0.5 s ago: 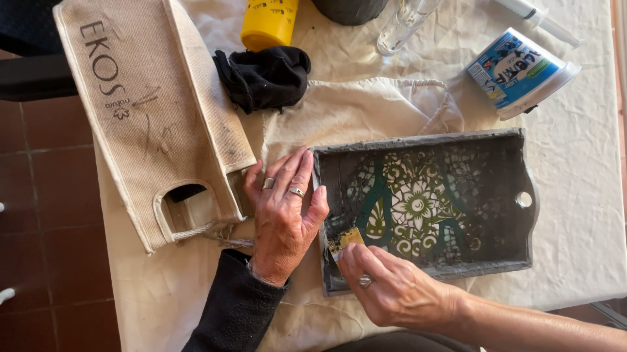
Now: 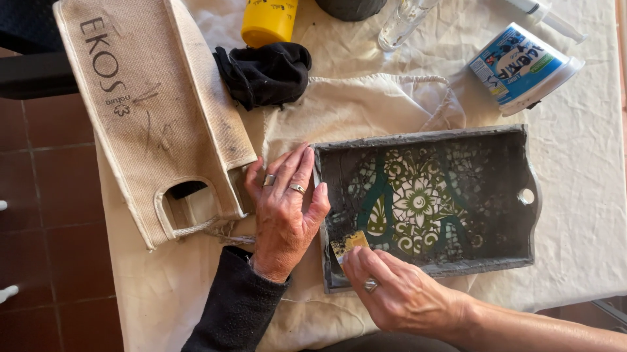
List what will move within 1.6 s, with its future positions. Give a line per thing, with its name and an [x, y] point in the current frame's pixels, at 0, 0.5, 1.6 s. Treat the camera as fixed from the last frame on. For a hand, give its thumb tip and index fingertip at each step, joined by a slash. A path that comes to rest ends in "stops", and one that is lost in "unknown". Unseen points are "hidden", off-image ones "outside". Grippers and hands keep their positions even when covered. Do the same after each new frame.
small yellow scraper card: [350, 244] [346, 229] [348, 217]
right hand: [358, 272]/[348, 256] [353, 259]/[343, 240] [360, 244]/[348, 229]

